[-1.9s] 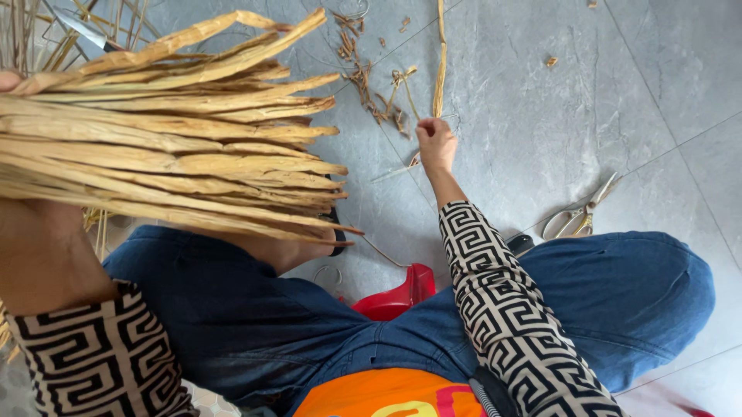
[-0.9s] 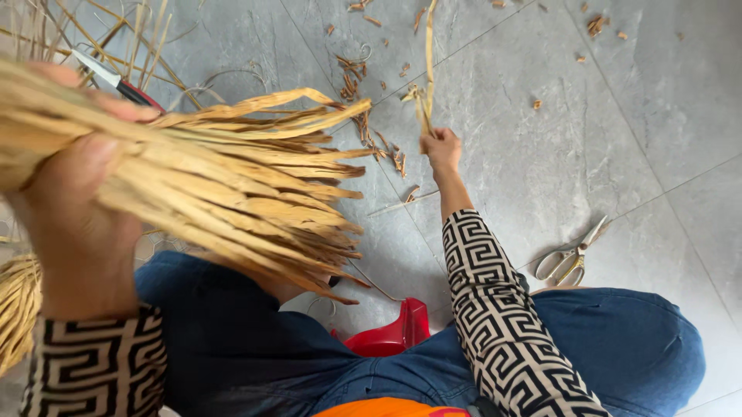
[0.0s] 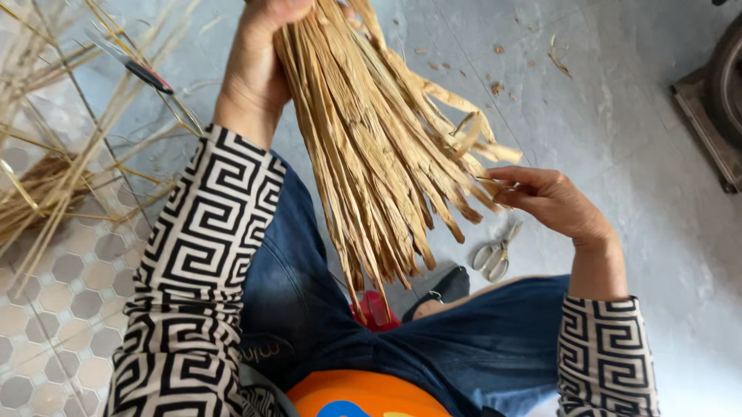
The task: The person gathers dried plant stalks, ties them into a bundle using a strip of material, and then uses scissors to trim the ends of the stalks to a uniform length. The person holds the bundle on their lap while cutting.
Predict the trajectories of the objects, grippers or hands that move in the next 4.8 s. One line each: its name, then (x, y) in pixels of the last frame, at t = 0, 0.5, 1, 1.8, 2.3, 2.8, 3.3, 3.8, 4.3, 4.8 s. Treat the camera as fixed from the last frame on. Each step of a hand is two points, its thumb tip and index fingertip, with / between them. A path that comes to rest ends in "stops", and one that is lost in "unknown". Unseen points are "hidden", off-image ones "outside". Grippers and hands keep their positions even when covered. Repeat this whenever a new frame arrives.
bundle of dried plant stalks: (342, 81) (304, 65) (389, 104) (465, 132) (479, 143) (471, 141) (439, 114) (396, 83) (368, 82) (413, 113)
thin dried tying strip: (446, 98) (437, 70) (489, 93) (501, 131) (513, 162) (567, 137) (501, 119) (489, 92) (440, 67) (459, 105)
left hand: (299, 3)/outside outside (419, 104)/(423, 69) (477, 166)/(491, 147) (480, 188)/(501, 160) (477, 184)/(494, 169) (457, 134)/(472, 111) (412, 83)/(419, 60) (383, 96)/(396, 65) (423, 143)/(440, 113)
right hand: (500, 195)/(487, 172) (555, 162)/(548, 155) (537, 140)/(523, 134) (498, 144)/(483, 146) (518, 150)/(505, 151) (492, 148)/(485, 150) (524, 138)/(519, 136) (577, 151)/(560, 152) (533, 157)/(527, 149) (462, 136)/(467, 117)

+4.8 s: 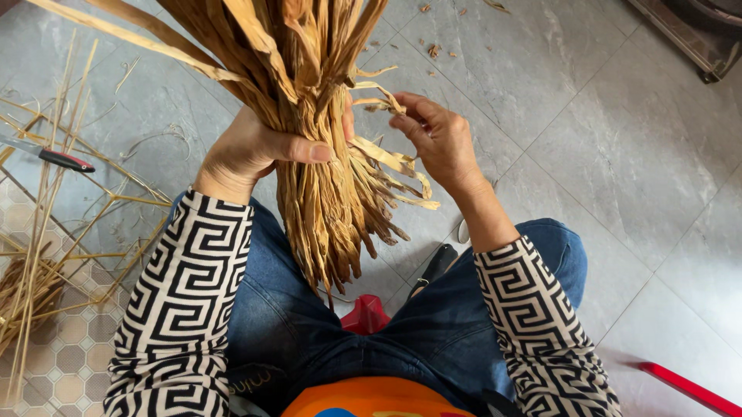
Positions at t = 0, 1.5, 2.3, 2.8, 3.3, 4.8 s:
bundle of dried plant stalks: (311, 127) (291, 117) (282, 107) (268, 95) (289, 100) (339, 126)
thin dried tying strip: (377, 93) (406, 92) (382, 96) (377, 87) (406, 72) (451, 99)
left hand: (330, 157)/(344, 116) (308, 127)/(310, 87) (300, 114)/(298, 73) (291, 85)/(279, 50) (312, 90)/(300, 62) (366, 152)/(367, 113)
right hand: (397, 120)/(397, 99) (468, 112)/(464, 105) (424, 142)/(425, 127) (452, 122)/(440, 114) (489, 95)/(478, 98) (476, 121)/(476, 124)

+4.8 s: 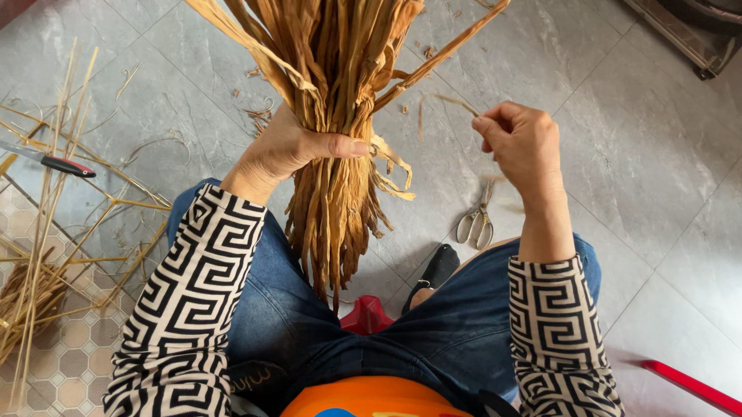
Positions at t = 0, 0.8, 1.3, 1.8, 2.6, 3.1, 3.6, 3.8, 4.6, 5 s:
bundle of dried plant stalks: (334, 127) (412, 144) (414, 144) (437, 170) (419, 218) (417, 217) (419, 215) (417, 215) (421, 224) (423, 218)
thin dried tying strip: (446, 100) (435, 185) (439, 185) (438, 148) (448, 202) (451, 191) (466, 188) (463, 194) (460, 212) (455, 194)
left hand: (361, 153)/(361, 114) (429, 174)/(434, 127) (429, 175)/(430, 127) (449, 198)/(446, 153) (454, 236)/(455, 185) (459, 228)/(453, 186) (458, 225)/(452, 198) (460, 227)/(453, 202) (452, 203)/(459, 191) (444, 189)/(445, 185)
right hand: (471, 121)/(472, 123) (424, 124)/(431, 101) (436, 130)/(437, 123) (450, 217)/(465, 210) (449, 196)/(449, 191) (454, 175)/(456, 174) (531, 120)/(516, 130) (496, 159)/(485, 143) (551, 227)/(524, 228) (468, 216)/(464, 194)

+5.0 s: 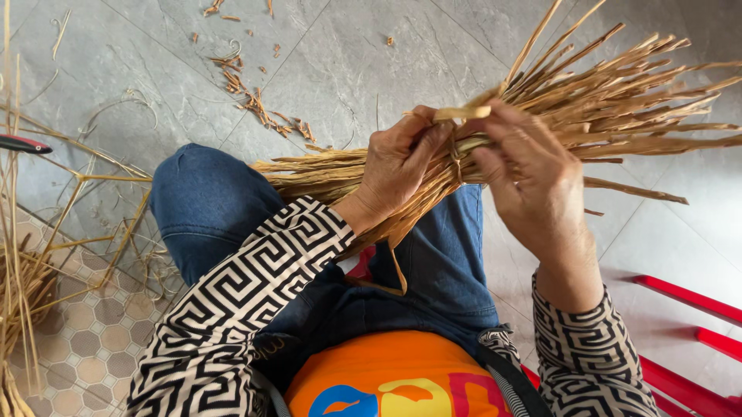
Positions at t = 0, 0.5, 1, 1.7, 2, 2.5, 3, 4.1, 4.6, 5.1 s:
bundle of dried plant stalks: (423, 162) (417, 158) (415, 157) (408, 154) stops
thin dried tying strip: (458, 133) (446, 131) (455, 144) (467, 141) (461, 139) (449, 146) (455, 137) (451, 144) (453, 145) (446, 154)
left hand: (444, 129)/(444, 124) (438, 127)/(445, 114) (454, 134)/(460, 128) (453, 164)/(432, 137) (454, 156)/(443, 143) (453, 145)/(449, 134) (458, 147)/(453, 139) (454, 147)/(451, 138) (459, 151)/(455, 137) (425, 124)/(443, 104)
right hand: (476, 156)/(471, 131) (445, 136)/(447, 108) (441, 151)/(436, 128) (444, 142)/(442, 137) (455, 130)/(454, 116) (457, 133)/(432, 108) (480, 128)/(497, 122) (457, 148)/(464, 146) (474, 164)/(500, 160) (429, 141)/(447, 140)

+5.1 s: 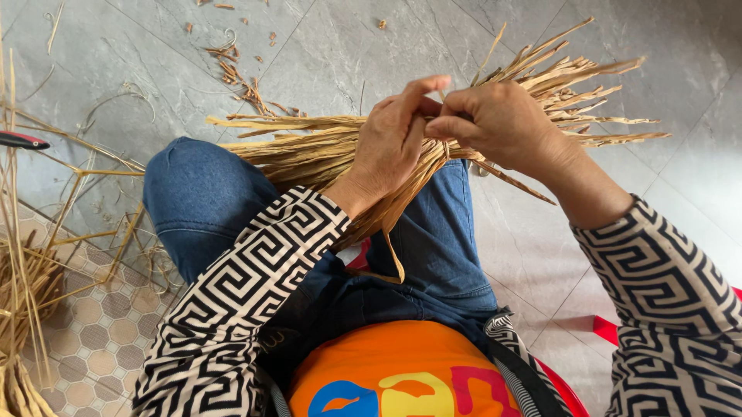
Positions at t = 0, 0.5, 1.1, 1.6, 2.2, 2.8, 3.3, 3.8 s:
bundle of dried plant stalks: (412, 139) (410, 138) (407, 144) (403, 143) (402, 140) (400, 143) (400, 143) (341, 52)
thin dried tying strip: (446, 141) (445, 119) (441, 136) (435, 135) (436, 132) (436, 140) (426, 132) (328, 49)
left hand: (425, 110)/(442, 89) (461, 131)/(442, 92) (440, 152)/(428, 113) (426, 148)/(420, 120) (428, 153)/(416, 120) (420, 148)/(425, 110) (427, 161)/(419, 93) (373, 70)/outside
right hand: (430, 128)/(448, 127) (446, 101)/(470, 95) (457, 141)/(472, 140) (440, 152)/(451, 141) (443, 145)/(450, 136) (448, 165)/(452, 143) (439, 149)/(445, 142) (451, 92)/(477, 39)

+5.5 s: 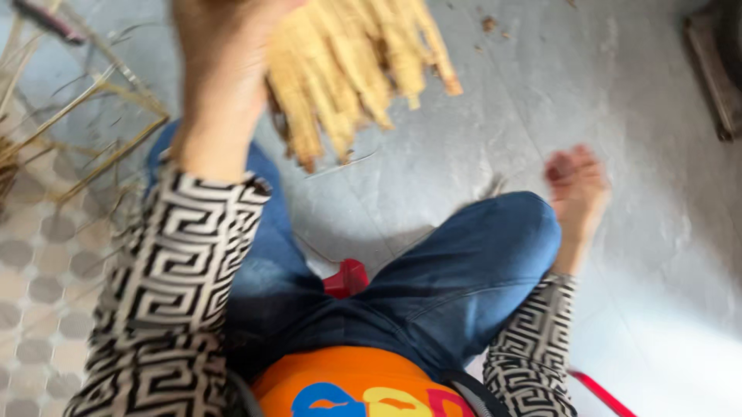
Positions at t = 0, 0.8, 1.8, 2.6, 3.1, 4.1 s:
bundle of dried plant stalks: (319, 29) (273, 5) outside (291, 43) (308, 110) (282, 129)
thin dried tying strip: hidden hidden outside (137, 12) (192, 97) (169, 130)
metal scissors: (496, 188) hidden hidden (510, 210) (515, 252) (398, 233)
left hand: outside (281, 1)/outside outside (224, 52)/(247, 6) (270, 136)/(281, 100) (239, 159)/(250, 120)
right hand: (581, 148)/(580, 142) (468, 187)/(478, 186) (467, 205)/(485, 203) (496, 212)/(512, 192) (468, 226)/(509, 211) (394, 217)/(411, 204)

